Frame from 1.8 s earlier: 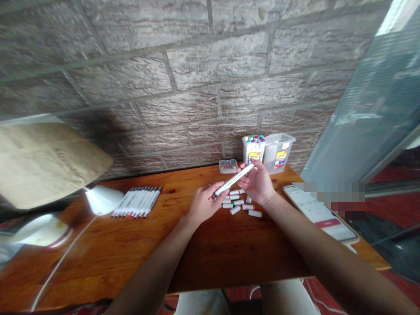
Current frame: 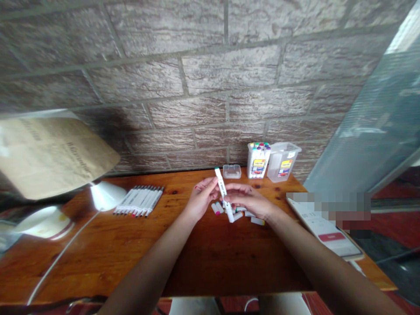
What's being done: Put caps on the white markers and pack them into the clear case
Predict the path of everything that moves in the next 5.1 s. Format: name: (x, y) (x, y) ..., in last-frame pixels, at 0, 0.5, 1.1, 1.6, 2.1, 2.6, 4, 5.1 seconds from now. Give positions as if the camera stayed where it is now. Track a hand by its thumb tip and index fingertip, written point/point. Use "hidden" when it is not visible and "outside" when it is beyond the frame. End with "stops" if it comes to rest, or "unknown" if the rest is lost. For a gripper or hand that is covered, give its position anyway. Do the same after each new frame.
white marker with teal cap: (224, 194) (229, 190) (296, 151) (293, 154) (288, 152) (278, 146) (263, 150) (264, 150)
right hand: (224, 200)/(218, 191) (228, 191)/(224, 186) (282, 152)/(291, 156) (281, 153)/(289, 158) (278, 153)/(282, 148) (276, 158)/(277, 146) (278, 159)/(270, 146) (235, 184)/(243, 196)

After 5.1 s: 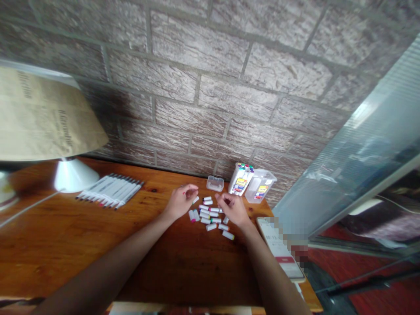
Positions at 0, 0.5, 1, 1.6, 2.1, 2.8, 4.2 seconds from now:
left hand: (199, 192)/(200, 191) (201, 199)/(202, 196) (202, 200)/(204, 201) stops
right hand: (217, 196)/(221, 208) (215, 196)/(215, 205) (210, 204)/(206, 196) (210, 203)/(207, 200) (212, 201)/(209, 201) (212, 202)/(209, 202) (212, 203)/(208, 205)

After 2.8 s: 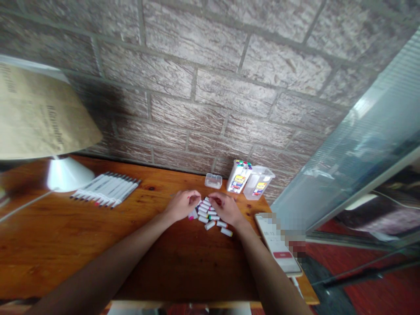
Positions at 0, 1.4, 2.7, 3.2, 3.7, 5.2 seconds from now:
right hand: (210, 199)/(207, 199) (210, 200)/(206, 202) (209, 202)/(205, 203) (208, 201)/(205, 206) (207, 202)/(207, 210) (209, 201)/(206, 204)

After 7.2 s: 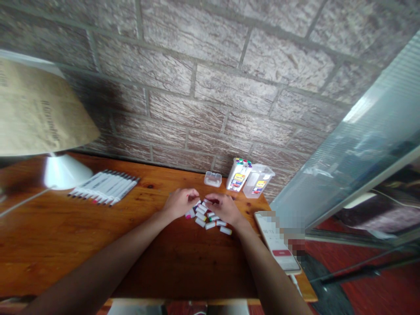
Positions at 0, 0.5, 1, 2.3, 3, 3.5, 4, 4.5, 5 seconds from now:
right hand: (207, 204)/(203, 202) (215, 191)/(211, 198) unknown

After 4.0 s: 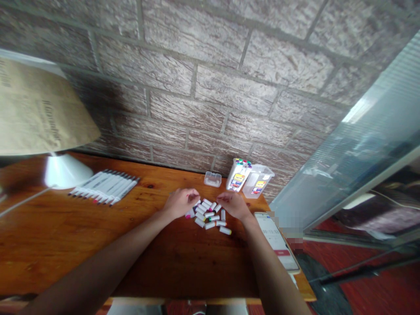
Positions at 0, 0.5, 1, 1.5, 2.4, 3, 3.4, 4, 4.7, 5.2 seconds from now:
white marker with grey tips: (126, 191) (126, 191) (126, 191) (126, 191) (126, 191) (126, 191) (126, 191) (126, 191) (126, 191) (150, 197)
left hand: (199, 197)/(199, 200) (199, 197)/(199, 200) (199, 197)/(199, 199) (199, 197)/(199, 199) (199, 197)/(199, 200) (199, 197)/(199, 199) (199, 197)/(199, 200) (199, 198)/(200, 199) (157, 180)/(153, 178) (152, 189)/(153, 180)
right hand: (219, 200)/(215, 202) (218, 200)/(215, 202) (218, 200)/(215, 202) (217, 198)/(216, 206) (215, 198)/(224, 209) (215, 198)/(222, 208) (215, 198)/(222, 209) (216, 198)/(220, 208) (216, 196)/(216, 204) (216, 196)/(217, 205)

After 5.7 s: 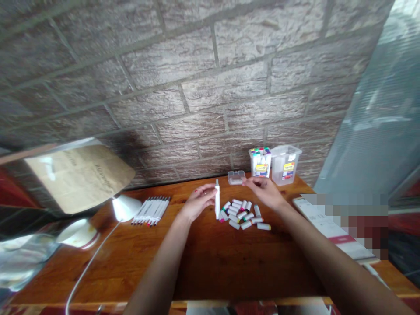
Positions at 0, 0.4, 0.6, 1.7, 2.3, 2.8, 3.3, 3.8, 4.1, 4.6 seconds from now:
white marker with grey tips: (217, 200) (226, 197) (227, 197) (237, 187) (244, 183) (243, 184) (243, 184) (248, 179) (254, 172) (250, 183)
white cap with green end: (224, 214) (224, 214) (224, 214) (224, 214) (224, 214) (225, 215) (226, 210) (227, 205) (227, 196) (224, 193)
left hand: (218, 191)/(216, 187) (224, 193)/(222, 187) (225, 195)/(223, 190) (223, 193)/(221, 190) (220, 224)/(225, 216) (236, 226)/(235, 221) (240, 231)/(239, 230) (232, 207)/(234, 205) (230, 200)/(230, 196) (227, 196)/(227, 191)
right hand: (242, 181)/(242, 189) (227, 202)/(221, 196) (227, 205)/(223, 199) (236, 192)/(234, 191) (241, 184)/(241, 183) (241, 184)/(241, 184) (241, 182)/(240, 183) (250, 176)/(247, 169) (249, 173)/(243, 170) (236, 185)/(237, 185)

